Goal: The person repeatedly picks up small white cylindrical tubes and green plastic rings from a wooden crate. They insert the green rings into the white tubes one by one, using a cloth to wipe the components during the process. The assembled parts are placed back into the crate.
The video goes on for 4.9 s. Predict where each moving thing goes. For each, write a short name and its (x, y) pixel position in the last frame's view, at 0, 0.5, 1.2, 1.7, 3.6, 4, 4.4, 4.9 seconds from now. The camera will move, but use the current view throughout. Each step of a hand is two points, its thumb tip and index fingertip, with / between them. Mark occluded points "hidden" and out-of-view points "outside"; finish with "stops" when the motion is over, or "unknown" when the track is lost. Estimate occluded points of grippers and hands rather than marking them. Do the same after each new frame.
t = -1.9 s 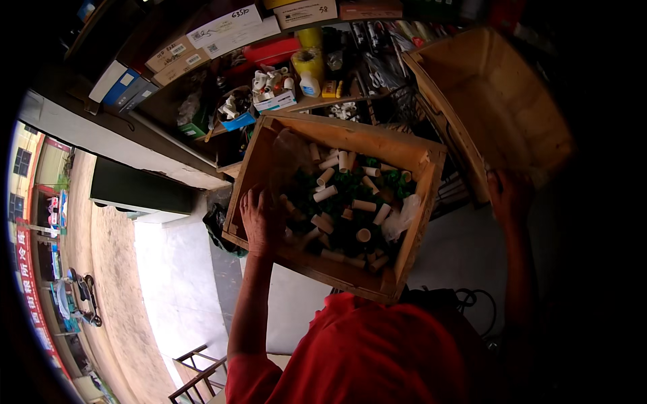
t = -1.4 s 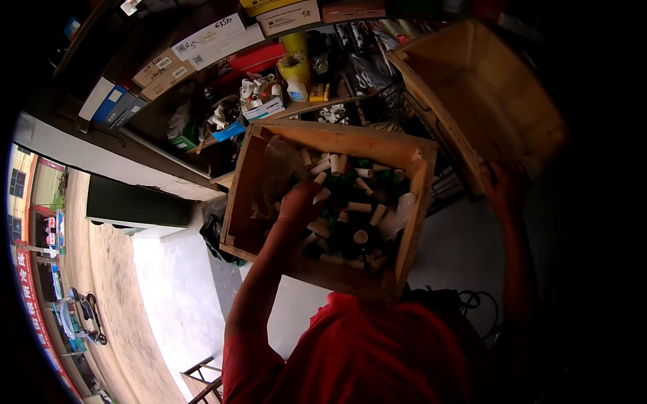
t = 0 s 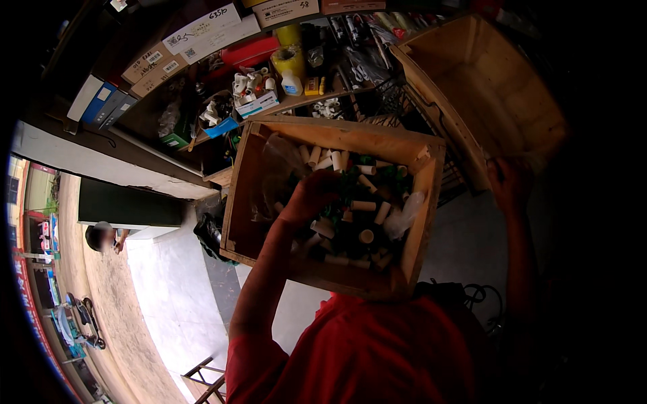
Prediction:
green plastic ring: hidden (348, 190) (346, 186) (325, 173) hidden hidden hidden hidden
left hand: (335, 195)/(338, 176) (342, 200)/(351, 181) (342, 201)/(350, 177) (332, 185)/(329, 168) (327, 191)/(332, 176) (344, 205)/(350, 184) (362, 248)/(383, 230) (362, 239)/(369, 225)

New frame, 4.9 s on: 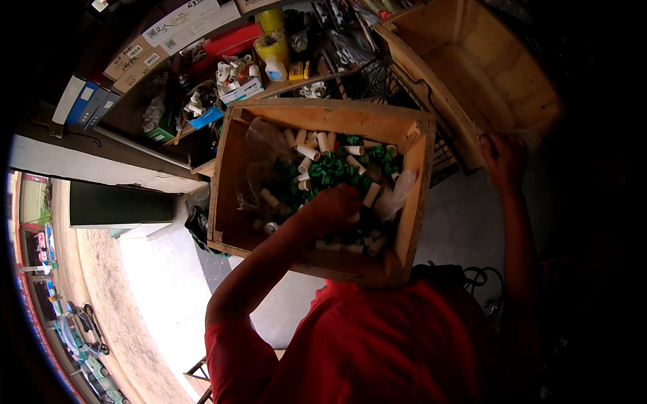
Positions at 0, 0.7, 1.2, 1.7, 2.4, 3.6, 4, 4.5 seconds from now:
beige cloth: hidden hidden hidden hidden hidden (337, 150) (280, 166) (308, 176)
left hand: (353, 222)/(359, 207) (358, 194)/(362, 176) (365, 227)/(378, 203) (363, 225)/(367, 207) (368, 200)/(364, 196) (334, 168)/(339, 159) (266, 159)/(275, 149) (291, 161)/(305, 159)
right hand: (485, 139)/(490, 140) (485, 138)/(490, 139) (486, 139)/(491, 139) (486, 139)/(490, 139) (485, 137)/(490, 140) (367, 102)/(352, 103) (351, 118)/(342, 117) (328, 173)/(324, 151)

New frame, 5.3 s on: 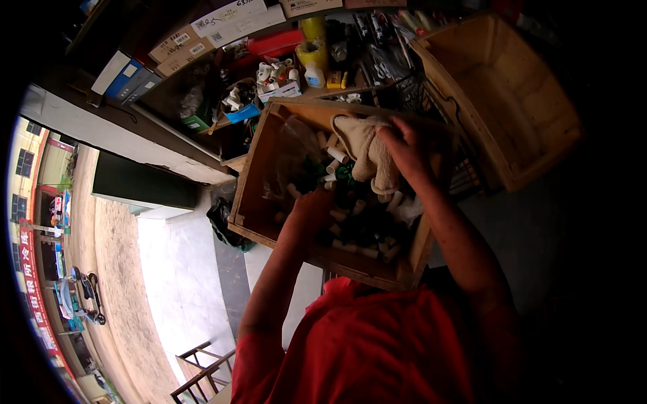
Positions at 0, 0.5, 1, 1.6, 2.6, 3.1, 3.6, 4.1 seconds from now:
beige cloth: (368, 149) (362, 164) (374, 159) (351, 169) (345, 161) stops
left hand: (334, 220)/(332, 203) (344, 156)/(342, 148) (342, 154)/(346, 148) (341, 154)/(346, 149) (336, 152)/(340, 148) (337, 153)/(341, 150) (336, 152)/(340, 148) (333, 151)/(336, 147)
right hand: (379, 125)/(375, 123) (355, 157)/(354, 148) (365, 141)/(367, 133) (366, 166)/(358, 146) (416, 275)/(418, 275) (440, 255)/(430, 268) stops

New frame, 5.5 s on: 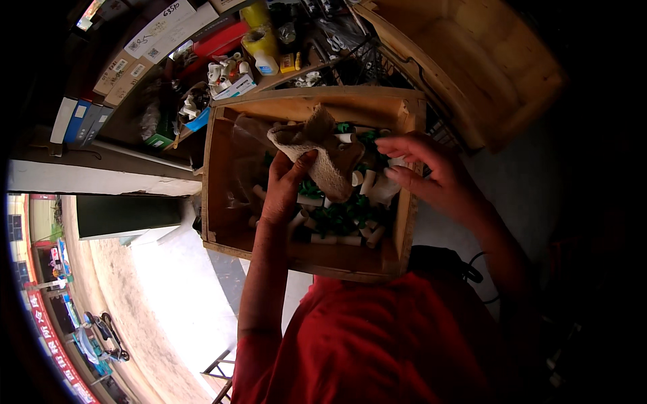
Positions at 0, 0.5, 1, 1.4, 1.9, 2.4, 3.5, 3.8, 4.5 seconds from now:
beige cloth: (321, 151) (330, 151) (349, 120) (349, 119) (353, 133) (354, 181) (358, 187) stops
left hand: (310, 151)/(309, 139) (315, 146)/(319, 141) (338, 177)/(332, 153) (344, 173)/(338, 150) (305, 146)/(309, 145) (319, 154)/(322, 152) (327, 158)/(326, 142) (322, 155)/(323, 143) (320, 160)/(319, 147)
right hand: (392, 174)/(385, 146) (340, 157)/(347, 137) (361, 123)/(363, 102) (359, 124)/(360, 107) (365, 128)/(357, 98) (333, 156)/(339, 152) (340, 161)/(343, 156) stops

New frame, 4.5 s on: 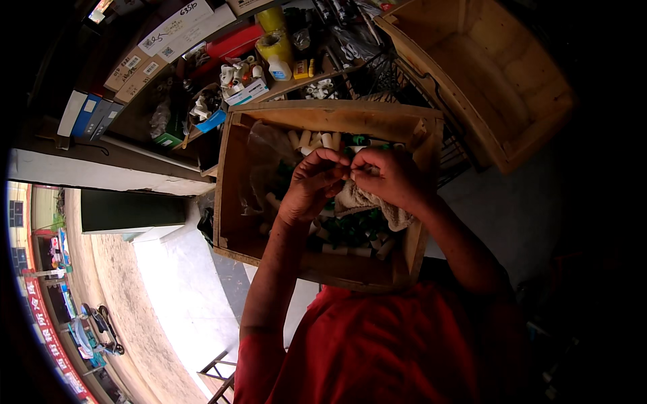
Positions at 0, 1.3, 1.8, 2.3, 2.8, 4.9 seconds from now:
beige cloth: (372, 201) (371, 204) (369, 207) (369, 213) (369, 192) (364, 174)
left hand: (337, 173)/(337, 160) (339, 175)/(336, 158) (334, 182)/(328, 168) (329, 173)/(330, 140) (316, 156)/(336, 125) (342, 174)/(343, 164)
right hand: (355, 178)/(358, 171) (353, 180)/(357, 174) (353, 184)/(348, 175) (349, 190)/(344, 180) (353, 174)/(356, 166) (358, 154)/(360, 143)

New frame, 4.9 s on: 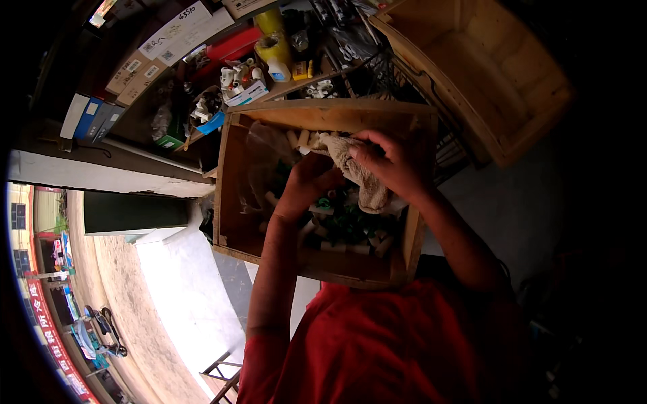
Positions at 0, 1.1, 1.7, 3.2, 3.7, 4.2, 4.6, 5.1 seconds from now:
beige cloth: (359, 172) (357, 161) (366, 141) (373, 134) (370, 138) (362, 142) (370, 135) (371, 136)
small white tube: (313, 151) (279, 139) (286, 140) (290, 209) stops
left hand: (338, 172)/(339, 162) (261, 145)/(273, 138) (269, 144)/(278, 140) (366, 195)/(370, 173) (347, 165)/(342, 147) (323, 151)/(327, 143) (375, 187)/(377, 167) (377, 205)/(372, 198)
right hand: (352, 153)/(355, 142) (358, 144)/(357, 128) (385, 120)/(382, 112) (403, 112)/(395, 104) (391, 116)/(389, 107) (365, 135)/(365, 116) (382, 124)/(381, 110) (381, 123)/(382, 108)

